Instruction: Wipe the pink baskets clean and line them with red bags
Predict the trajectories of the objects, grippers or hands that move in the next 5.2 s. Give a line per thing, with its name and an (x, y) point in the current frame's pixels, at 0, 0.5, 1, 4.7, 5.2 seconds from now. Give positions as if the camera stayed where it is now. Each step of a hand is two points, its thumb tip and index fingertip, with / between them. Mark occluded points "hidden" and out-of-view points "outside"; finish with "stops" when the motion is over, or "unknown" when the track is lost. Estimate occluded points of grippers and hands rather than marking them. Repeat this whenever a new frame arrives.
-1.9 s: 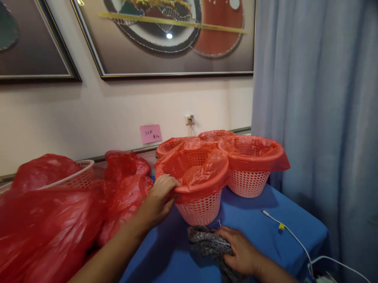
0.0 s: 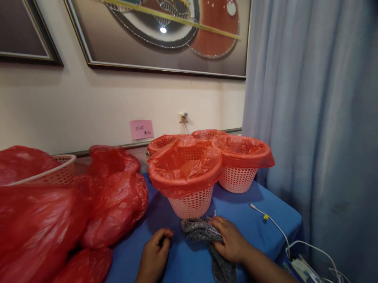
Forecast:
grey cleaning cloth: (209, 240) (214, 244) (171, 260) (143, 258) (149, 267)
unlined pink basket: (47, 175) (47, 175) (47, 175) (27, 174) (9, 141)
crumpled red plastic bag: (25, 163) (25, 163) (25, 163) (25, 163) outside
left hand: (169, 237)/(173, 238) (171, 245)/(177, 246) (149, 239)/(149, 236) (41, 166)/(31, 165) outside
right hand: (218, 246)/(207, 230) (221, 249)/(210, 232) (181, 260)/(167, 242) (157, 269)/(151, 253) (157, 265)/(152, 253)

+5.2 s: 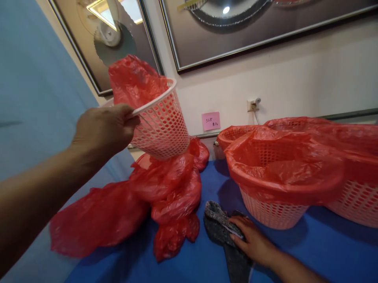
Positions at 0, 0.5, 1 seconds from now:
grey cleaning cloth: (224, 234) (246, 272) hidden
unlined pink basket: (152, 124) (193, 265) (186, 271)
crumpled red plastic bag: (136, 85) (183, 191) (186, 233)
left hand: (137, 119)/(133, 124) (170, 247)/(170, 262) outside
right hand: (232, 237)/(225, 223) (243, 235)/(235, 220) outside

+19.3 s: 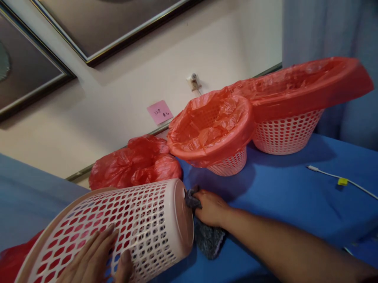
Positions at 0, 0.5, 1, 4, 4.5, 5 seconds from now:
grey cleaning cloth: (206, 229) (205, 227) (210, 239) (205, 228) (216, 244) (219, 239)
right hand: (196, 210)/(190, 200) (197, 208)/(189, 201) (201, 222)/(193, 216) (198, 214)/(189, 206) (199, 231)/(196, 230) (199, 223)/(184, 217)

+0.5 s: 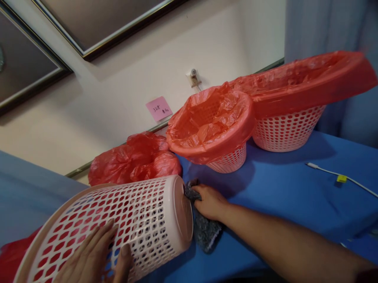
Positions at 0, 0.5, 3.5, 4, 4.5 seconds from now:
grey cleaning cloth: (204, 222) (209, 234) (205, 224) (215, 239) (218, 234)
right hand: (197, 205)/(189, 197) (201, 219)/(193, 212) (197, 210)/(188, 202) (198, 227)/(195, 226) (198, 219)/(184, 213)

